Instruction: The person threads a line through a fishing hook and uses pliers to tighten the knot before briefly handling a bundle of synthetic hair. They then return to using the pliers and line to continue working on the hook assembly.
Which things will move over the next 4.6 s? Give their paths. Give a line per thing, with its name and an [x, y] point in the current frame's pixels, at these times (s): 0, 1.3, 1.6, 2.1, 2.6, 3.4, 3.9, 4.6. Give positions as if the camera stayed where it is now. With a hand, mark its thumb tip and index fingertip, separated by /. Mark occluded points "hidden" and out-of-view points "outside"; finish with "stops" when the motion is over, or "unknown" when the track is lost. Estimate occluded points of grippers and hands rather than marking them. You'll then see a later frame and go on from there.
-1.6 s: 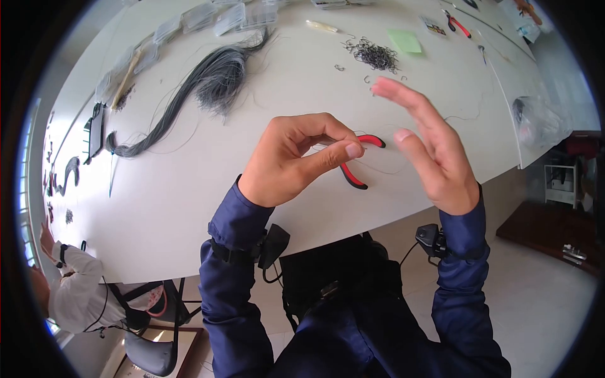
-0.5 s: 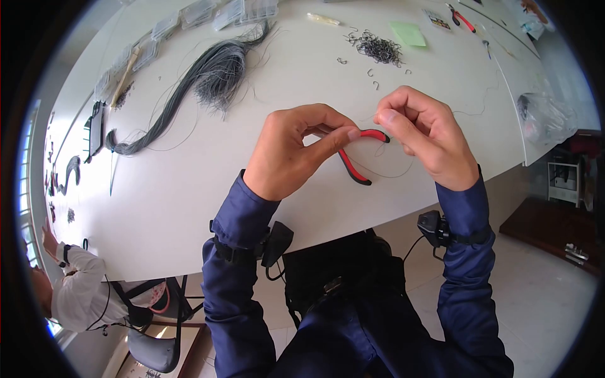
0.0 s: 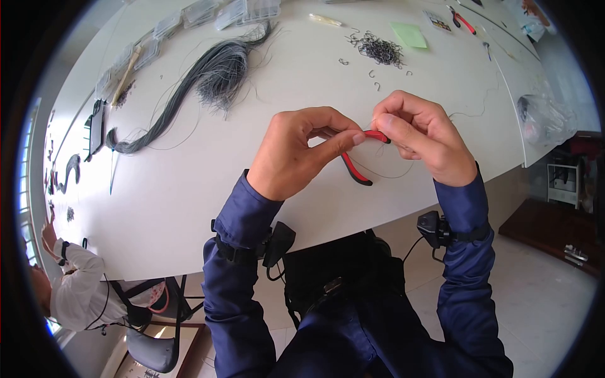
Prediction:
small black fishing hook: [365, 134] [355, 121] [355, 121] [354, 121] [353, 121] [343, 109] [337, 106] hidden
thin gray fishing line strand: [394, 177] [388, 177] [389, 177] [390, 177] [389, 177] [369, 169] [340, 127] [383, 175]
left hand: [356, 140]/[354, 135] [347, 129]/[345, 126] [348, 130]/[345, 125] [351, 131]/[346, 119] [343, 125]/[341, 122] [337, 112]/[337, 113] [329, 105]/[331, 106] [343, 124]/[340, 116]
right hand: [384, 123]/[379, 134] [364, 120]/[363, 125] [363, 123]/[360, 128] [362, 120]/[359, 128] [369, 113]/[363, 120] [356, 111]/[351, 114] [347, 120]/[349, 115] [360, 113]/[362, 113]

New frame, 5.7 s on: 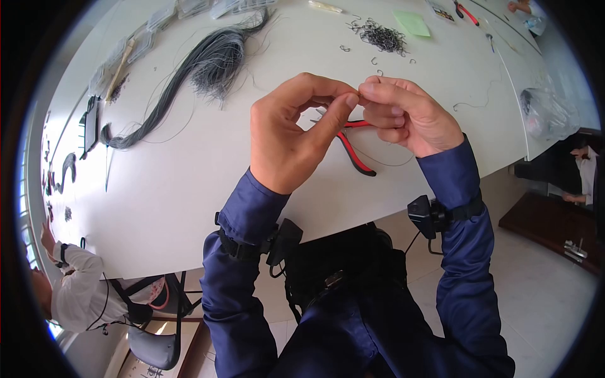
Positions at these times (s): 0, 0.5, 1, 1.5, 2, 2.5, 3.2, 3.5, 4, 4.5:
small black fishing hook: [358, 94] [357, 92] [350, 92] [350, 91] [342, 88] [338, 87] [365, 104] [365, 103] [349, 89] [351, 89]
thin gray fishing line strand: [392, 165] [392, 166] [391, 166] [389, 167] [378, 164] [340, 103] [390, 154] [391, 153] [378, 151] [382, 151]
left hand: [351, 102]/[350, 97] [349, 99]/[348, 92] [345, 100]/[340, 93] [342, 97]/[339, 93] [338, 94]/[335, 91] [332, 94]/[328, 86] [352, 109]/[352, 102] [350, 109]/[352, 102] [342, 97]/[338, 89] [343, 102]/[344, 96]
right hand: [366, 86]/[373, 104] [365, 91]/[355, 102] [361, 87]/[356, 83] [358, 98]/[357, 98] [351, 98]/[346, 102] [350, 110]/[353, 103] [365, 89]/[362, 90] [369, 89]/[360, 90] [362, 116]/[360, 116] [367, 97]/[370, 91]

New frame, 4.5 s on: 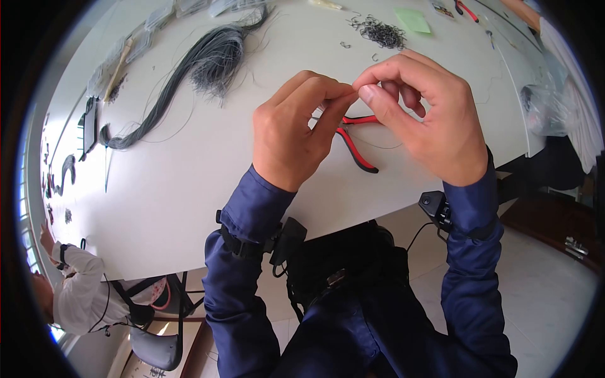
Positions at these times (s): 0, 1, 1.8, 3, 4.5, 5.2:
small black fishing hook: [353, 84] [357, 84] hidden [360, 92] [374, 107] [362, 93]
left hand: [346, 98]/[346, 92] [344, 94]/[342, 86] [353, 103]/[351, 95] [350, 101]/[346, 93] [361, 113]/[356, 107] [350, 100]/[346, 96]
right hand: [371, 93]/[373, 87] [359, 98]/[350, 105] [374, 93]/[373, 92] [382, 104]/[380, 97] [370, 84]/[361, 89] [382, 105]/[383, 99]

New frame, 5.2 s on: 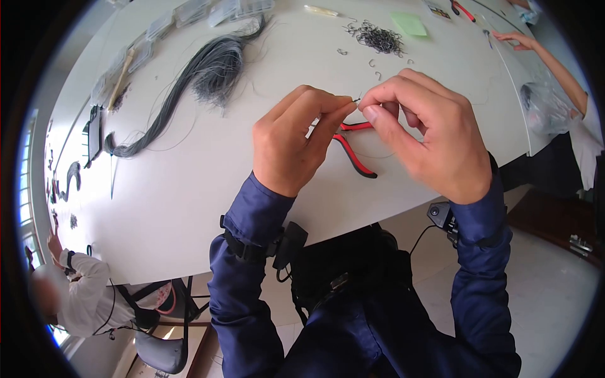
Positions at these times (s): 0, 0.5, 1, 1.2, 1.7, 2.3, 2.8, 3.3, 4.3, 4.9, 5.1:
small black fishing hook: [356, 101] [361, 105] [360, 108] [370, 117] [355, 100] [370, 119] [354, 103] [358, 107] [359, 107] [353, 93] [360, 100]
thin gray fishing line strand: [383, 156] [387, 156] [387, 157] [393, 156] [383, 155] [364, 112] [371, 145] [373, 144] [377, 153] [370, 146] [372, 150]
left hand: [345, 109]/[341, 105] [348, 117]/[346, 109] [349, 117]/[345, 111] [360, 126]/[352, 118] [344, 109]/[340, 104] [355, 128]/[351, 123] [343, 111]/[336, 105] [343, 113]/[343, 107] [348, 115]/[350, 104] [341, 101]/[340, 96] [346, 103]/[345, 101]
right hand: [375, 113]/[376, 107] [355, 104]/[350, 112] [378, 116]/[379, 114] [367, 94]/[361, 94] [365, 124]/[361, 126] [362, 97]/[354, 100] [369, 126]/[366, 125] [375, 115]/[363, 116] [371, 100]/[361, 109] [368, 101]/[354, 108] [361, 95]/[350, 102]

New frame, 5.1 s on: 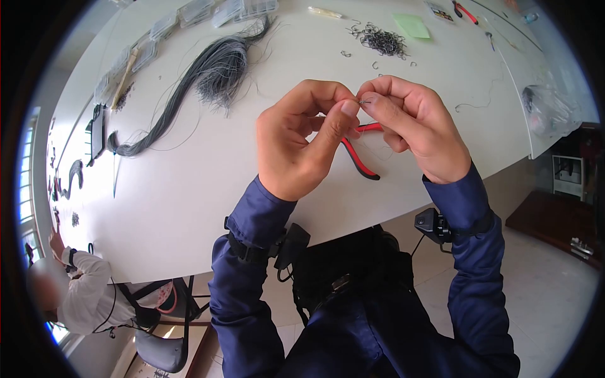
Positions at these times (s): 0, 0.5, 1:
small black fishing hook: [364, 102] [353, 92] [359, 96]
left hand: [350, 105]/[349, 103] [344, 97]/[341, 94] [348, 100]/[345, 99]
right hand: [365, 98]/[353, 104] [358, 108]/[352, 106] [357, 99]/[353, 94]

